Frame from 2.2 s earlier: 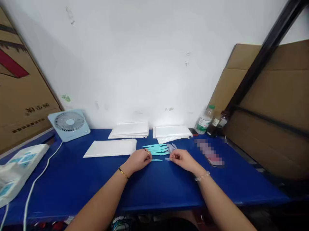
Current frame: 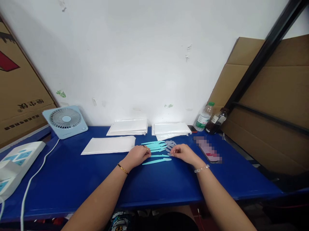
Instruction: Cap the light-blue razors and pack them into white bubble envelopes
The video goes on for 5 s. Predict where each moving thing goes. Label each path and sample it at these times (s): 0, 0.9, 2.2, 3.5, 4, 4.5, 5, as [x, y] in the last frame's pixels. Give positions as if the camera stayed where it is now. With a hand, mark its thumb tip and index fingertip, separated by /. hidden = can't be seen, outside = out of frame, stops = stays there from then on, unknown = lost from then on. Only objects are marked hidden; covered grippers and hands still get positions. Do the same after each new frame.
left hand: [150, 155]/[148, 158] [150, 151]/[149, 153] [150, 150]/[151, 149] [148, 149]/[147, 153] [148, 149]/[147, 153] [148, 150]/[147, 154] [149, 147]/[148, 145]
right hand: [171, 155]/[171, 156] [170, 151]/[171, 151] [171, 148]/[170, 148] [173, 151]/[172, 152] [172, 150]/[172, 152] [170, 151]/[170, 153] [179, 144]/[177, 144]

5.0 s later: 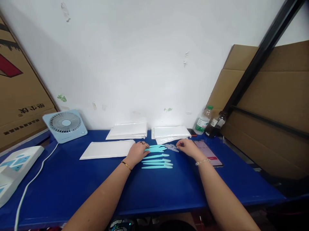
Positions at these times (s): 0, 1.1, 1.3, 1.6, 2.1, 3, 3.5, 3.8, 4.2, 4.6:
light-blue razor: [154, 150] [155, 150] [155, 150] [156, 150] [158, 156] hidden hidden hidden hidden hidden
clear razor cap: hidden [171, 143] [170, 145] [169, 146] [167, 156] hidden hidden hidden hidden hidden
left hand: [149, 151]/[148, 150] [150, 148]/[149, 156] [150, 148]/[148, 156] [150, 148]/[148, 156] [154, 157]/[150, 162] [148, 154]/[145, 158] [149, 154]/[147, 158] [150, 155]/[149, 157] [146, 153]/[145, 154] [147, 149]/[147, 152]
right hand: [179, 148]/[177, 148] [175, 143]/[173, 143] [174, 145]/[173, 146] [173, 146]/[171, 147] [169, 154]/[169, 157] [172, 154]/[171, 152] [168, 154]/[165, 154] [169, 152]/[166, 152] [171, 150]/[170, 151] [170, 152]/[171, 152]

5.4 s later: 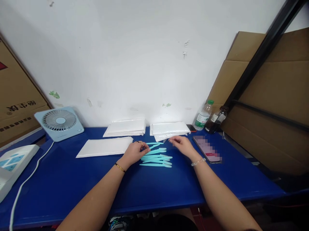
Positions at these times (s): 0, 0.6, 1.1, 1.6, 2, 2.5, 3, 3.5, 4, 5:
white bubble envelope: [105, 147] [105, 147] [105, 147] [105, 147] [105, 147] [105, 147] [105, 147] [105, 147] [117, 141] [142, 160]
bunch of light-blue razors: hidden hidden hidden hidden hidden hidden [155, 160] [154, 158] [162, 145] [147, 130]
clear razor cap: hidden hidden hidden [165, 143] [166, 146] [162, 148] hidden hidden hidden hidden
left hand: [149, 150]/[147, 151] [145, 151]/[144, 151] [146, 150]/[145, 151] [145, 147]/[147, 144] [145, 148]/[145, 149] [145, 148]/[145, 149] [152, 167]/[152, 157] [137, 159]/[138, 135] [124, 147]/[127, 134] [140, 148]/[154, 137]
right hand: [171, 142]/[169, 143] [171, 145]/[170, 146] [165, 148]/[163, 150] [170, 144]/[166, 143] [168, 144]/[169, 147] [164, 147]/[164, 149] [161, 166]/[157, 158] [164, 162]/[161, 159] [165, 152]/[164, 149] [138, 126]/[152, 127]

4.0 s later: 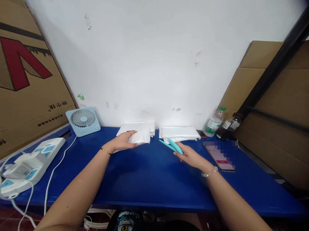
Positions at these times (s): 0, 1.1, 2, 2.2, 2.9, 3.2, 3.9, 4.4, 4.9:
white bubble envelope: [131, 139] [155, 155] [151, 149] [141, 144] [138, 125] stops
white bubble envelope: [179, 132] [179, 132] [179, 132] [179, 132] [179, 132] [178, 132] [156, 142] [149, 138] [147, 136]
bunch of light-blue razors: [172, 146] [161, 130] hidden hidden hidden hidden hidden hidden hidden
left hand: [137, 145]/[139, 134] [154, 145]/[166, 137] [154, 141]/[156, 141] [147, 138]/[152, 137] [130, 132]/[132, 132] [147, 134]/[146, 135] [141, 131]/[136, 122] [143, 121]/[138, 112] [134, 117]/[131, 110]
right hand: [176, 153]/[174, 151] [153, 125]/[166, 127] [167, 130]/[163, 124] [162, 126]/[162, 126] [188, 130]/[196, 126] [191, 133]/[190, 130] [169, 149]/[170, 143] [173, 141]/[173, 142] [163, 162]/[162, 145]

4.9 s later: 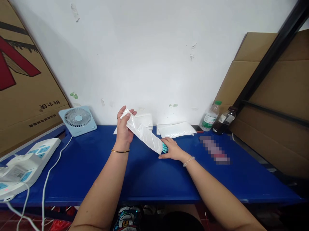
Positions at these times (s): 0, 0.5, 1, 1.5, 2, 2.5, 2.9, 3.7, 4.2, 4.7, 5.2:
white bubble envelope: [143, 133] [108, 121] [106, 150] [109, 149] stops
bunch of light-blue razors: [164, 148] [154, 148] [161, 151] [159, 153] [162, 158] [162, 158] [162, 158] [162, 158] [162, 158] [162, 158] hidden
light-blue razor: hidden [146, 153] [146, 153] [154, 167] [158, 144] [158, 142] [158, 142] [158, 142] hidden hidden hidden
left hand: [129, 113]/[125, 107] [96, 103]/[92, 91] [138, 156]/[140, 140] [147, 164]/[146, 165] [154, 145]/[153, 145] [157, 148]/[155, 147] [157, 151]/[155, 151] [156, 151]/[155, 151] [157, 151]/[155, 148] [155, 148]/[153, 149] [158, 155]/[156, 153]
right hand: [160, 157]/[159, 141] [159, 153]/[159, 146] [164, 148]/[163, 143] [167, 161]/[162, 150] [164, 145]/[165, 146] [168, 151]/[169, 149] [167, 152]/[169, 150] [166, 152]/[168, 152] [171, 156]/[171, 153] [172, 148]/[174, 149] [169, 158]/[171, 156]

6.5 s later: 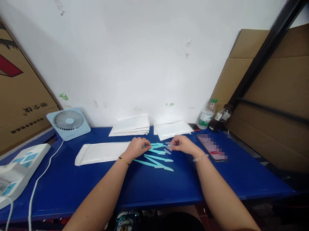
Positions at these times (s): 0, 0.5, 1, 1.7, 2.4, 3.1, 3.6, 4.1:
light-blue razor: [159, 165] [159, 165] [160, 165] [157, 155] hidden hidden hidden hidden
light-blue razor: [146, 163] [146, 163] [146, 163] [152, 169] [155, 149] [153, 148] [153, 148] [158, 160]
left hand: [151, 148]/[151, 148] [154, 158]/[153, 157] [154, 164]/[153, 160] [149, 166]/[150, 160] [150, 152]/[149, 154] [150, 150]/[147, 152] [149, 151]/[147, 152] [155, 165]/[152, 164]
right hand: [170, 150]/[173, 148] [170, 159]/[172, 157] [170, 166]/[171, 161] [172, 144]/[173, 145] [163, 152]/[162, 150] [167, 143]/[165, 145] [166, 145]/[165, 146] [167, 152]/[167, 154]

